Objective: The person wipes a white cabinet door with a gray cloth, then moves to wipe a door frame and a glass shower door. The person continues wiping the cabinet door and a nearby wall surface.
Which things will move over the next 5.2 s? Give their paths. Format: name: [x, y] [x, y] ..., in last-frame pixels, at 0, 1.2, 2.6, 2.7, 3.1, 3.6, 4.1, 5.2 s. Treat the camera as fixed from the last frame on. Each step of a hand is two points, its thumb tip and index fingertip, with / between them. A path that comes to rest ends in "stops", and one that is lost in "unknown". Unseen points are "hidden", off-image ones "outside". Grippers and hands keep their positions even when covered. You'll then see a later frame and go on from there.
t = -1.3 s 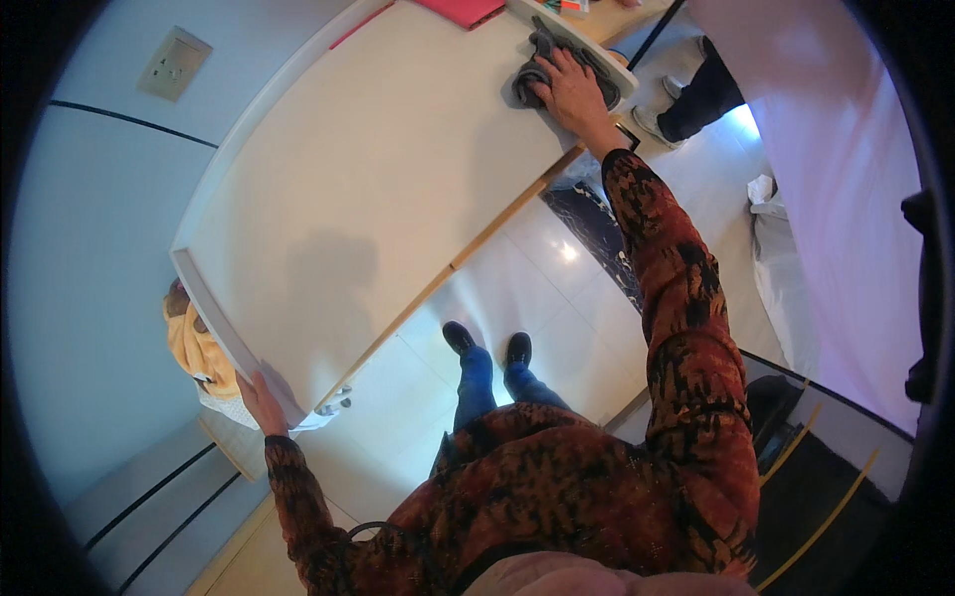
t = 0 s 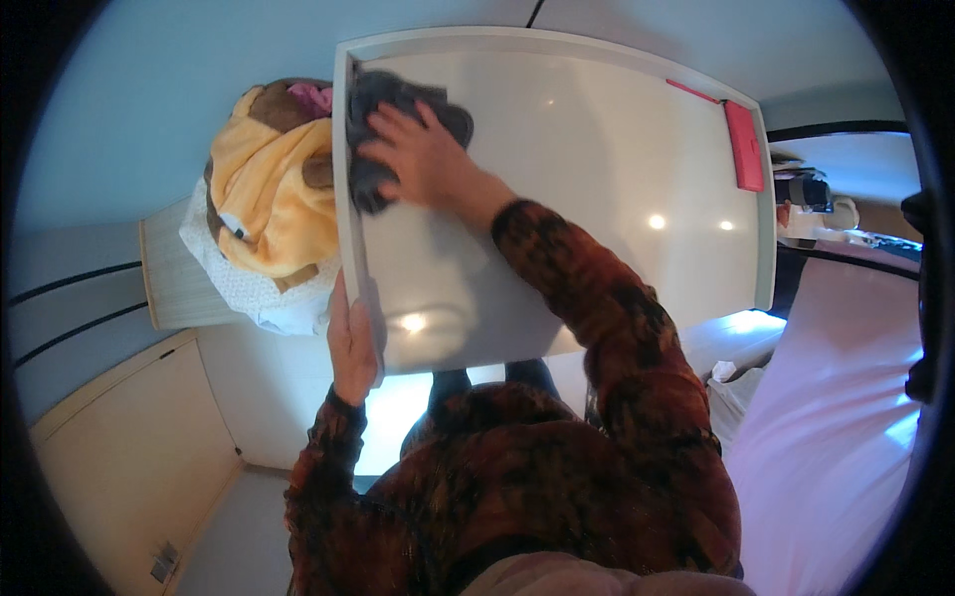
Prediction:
gray cloth: [400, 131] [694, 141] [670, 115] [661, 117] [646, 227] [684, 255] [403, 314] [668, 189]
left hand: [359, 304]/[345, 265] [302, 310]/[291, 304] [309, 307]/[300, 295] [311, 305]/[301, 293] [311, 291]/[307, 281] [318, 287]/[309, 272] [334, 297]/[333, 276] [340, 292]/[331, 262]
right hand: [383, 187]/[369, 152] [666, 155]/[683, 144] [637, 114]/[657, 92] [626, 119]/[647, 94] [620, 266]/[634, 225] [643, 280]/[666, 244] [416, 378]/[388, 352] [638, 203]/[655, 170]

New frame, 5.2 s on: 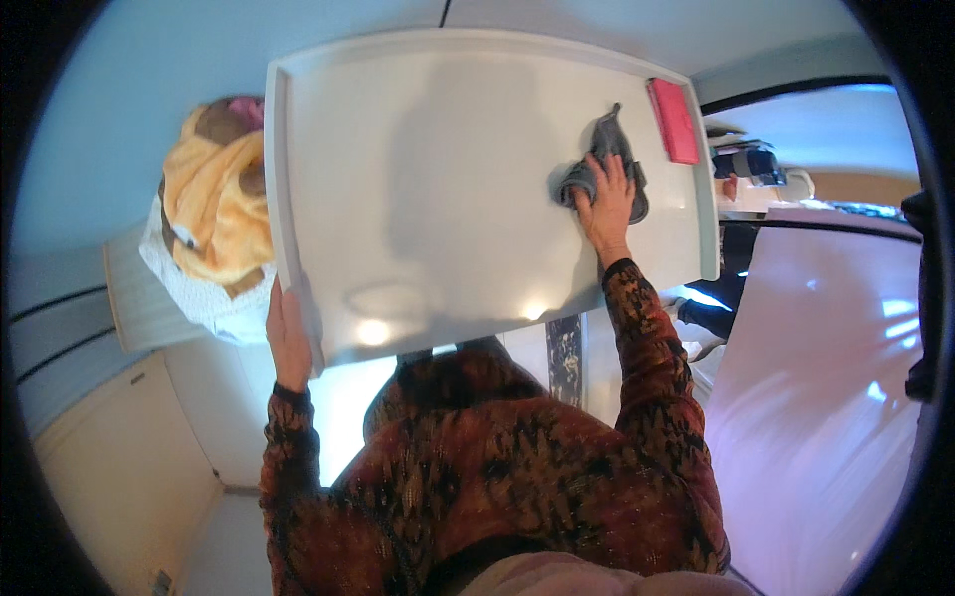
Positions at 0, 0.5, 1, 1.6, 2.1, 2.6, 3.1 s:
gray cloth: [604, 176] [600, 166] [699, 11] [551, 23] [743, 43] outside outside
left hand: [291, 295]/[283, 268] [327, 196]/[315, 161] [361, 88]/[351, 100] [349, 77]/[336, 89] [336, 82]/[326, 77] [345, 86]/[342, 80] [355, 83]/[349, 83]
right hand: [576, 192]/[590, 159] [578, 199]/[592, 149] [680, 21]/[709, 13] [537, 34]/[546, 15] [716, 35]/[755, 37] unknown

